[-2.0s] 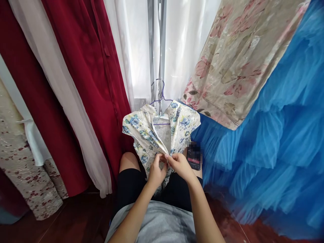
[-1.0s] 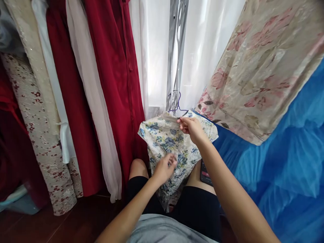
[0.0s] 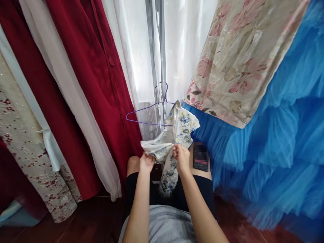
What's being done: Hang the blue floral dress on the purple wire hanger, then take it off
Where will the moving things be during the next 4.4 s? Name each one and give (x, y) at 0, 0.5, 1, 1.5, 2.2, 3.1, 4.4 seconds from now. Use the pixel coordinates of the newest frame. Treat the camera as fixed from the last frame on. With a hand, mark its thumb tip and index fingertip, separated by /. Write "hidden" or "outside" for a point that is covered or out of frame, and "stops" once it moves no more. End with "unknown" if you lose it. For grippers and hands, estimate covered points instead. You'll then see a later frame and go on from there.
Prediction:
blue floral dress: (171, 145) (184, 137) (188, 151) (183, 179) (161, 150) (156, 153) (155, 150)
left hand: (145, 146)/(144, 153) (168, 140)/(169, 145) (177, 139)/(186, 142) (167, 170)/(164, 173) (132, 129)/(132, 130) (128, 117)/(130, 120) (121, 117)/(124, 117)
right hand: (176, 144)/(175, 150) (177, 146)/(173, 150) (189, 144)/(183, 155) (191, 165)/(189, 161) (175, 124)/(176, 127) (172, 127)/(174, 129) (170, 130)/(173, 132)

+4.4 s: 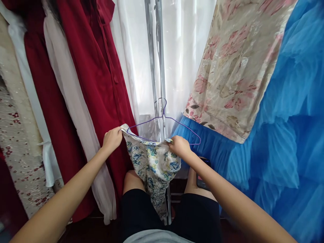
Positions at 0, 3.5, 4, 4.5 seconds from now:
purple wire hanger: (164, 126) hidden hidden (154, 122)
right hand: (169, 143)/(172, 145) outside/(172, 207) (201, 216)/(188, 208) (163, 166)/(165, 174)

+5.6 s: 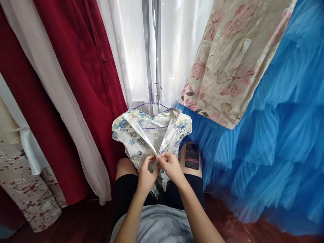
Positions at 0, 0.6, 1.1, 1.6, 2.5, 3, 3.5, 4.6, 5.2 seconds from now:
blue floral dress: (152, 143) (152, 141) (156, 148) (153, 143) (163, 170) (171, 157) (161, 153) (155, 146) (152, 146)
left hand: (159, 165)/(156, 157) (153, 166)/(157, 166) (153, 110)/(156, 108) (108, 117)/(109, 121) (166, 150)/(170, 146) (150, 158)/(144, 162) (140, 144)/(133, 150) (118, 121)/(123, 121) (118, 117)/(122, 118)
right hand: (156, 156)/(159, 162) (153, 106)/(157, 108) (157, 110)/(160, 115) (151, 136)/(154, 140) (163, 152)/(161, 148) (189, 127)/(190, 127) unknown

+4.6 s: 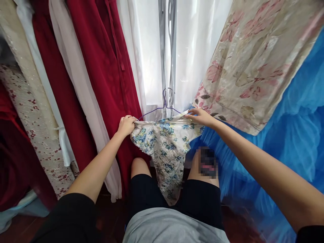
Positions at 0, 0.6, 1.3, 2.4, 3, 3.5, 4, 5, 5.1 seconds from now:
blue floral dress: (167, 148) (165, 148) (163, 148) (166, 154) (166, 151) (145, 180) (179, 149) (167, 150) (166, 150)
purple wire hanger: (165, 111) (165, 111) (163, 110) (165, 112) (148, 109) (147, 138) (191, 104) (177, 110) (177, 110)
left hand: (133, 123)/(138, 123) (133, 119)/(137, 120) (134, 121)/(136, 116) (147, 110)/(147, 111) (147, 105)/(145, 109) (171, 115)/(178, 116) (144, 128)/(159, 130) (158, 182)/(156, 172) (161, 184)/(159, 173)
right hand: (184, 117)/(188, 116) (194, 121)/(198, 128) (187, 124)/(195, 131) (202, 130)/(202, 138) (193, 123)/(193, 131) (188, 135)/(185, 140) (224, 117)/(216, 122) (172, 149)/(171, 160) (172, 150)/(173, 159)

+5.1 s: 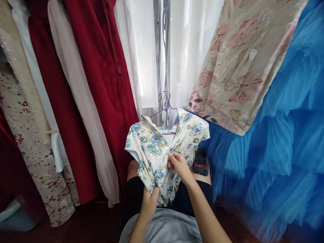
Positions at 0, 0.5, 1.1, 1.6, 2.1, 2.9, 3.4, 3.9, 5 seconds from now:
blue floral dress: (163, 152) (165, 153) (175, 143) (169, 145) (173, 152) (168, 149) (176, 153) (187, 151) (203, 213)
left hand: (158, 186)/(156, 175) (160, 186)/(157, 177) (177, 162)/(178, 163) (173, 168)/(177, 170) (170, 123)/(171, 120) (153, 107)/(155, 111) (151, 146)/(152, 149) (179, 141)/(181, 143) (189, 184)/(184, 188)
right hand: (169, 152)/(169, 161) (177, 151)/(179, 158) (180, 161)/(178, 168) (173, 122)/(172, 125) (175, 119)/(174, 124) (176, 131)/(175, 137) (188, 146)/(186, 150) (186, 143)/(178, 145) outside/(230, 232)

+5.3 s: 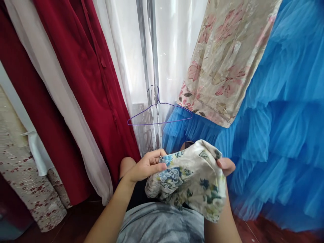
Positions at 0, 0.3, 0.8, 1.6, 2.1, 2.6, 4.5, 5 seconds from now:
blue floral dress: (187, 179) (180, 170) (151, 153) (159, 148) (162, 146) (157, 147) hidden (150, 148)
purple wire hanger: (159, 111) (159, 111) (159, 111) (159, 111) (159, 111) (159, 111) hidden (150, 109)
left hand: (167, 169)/(165, 168) (146, 167)/(142, 168) (126, 129)/(128, 129) (141, 115)/(144, 117) (129, 118)/(131, 120) (123, 131)/(124, 131) unknown

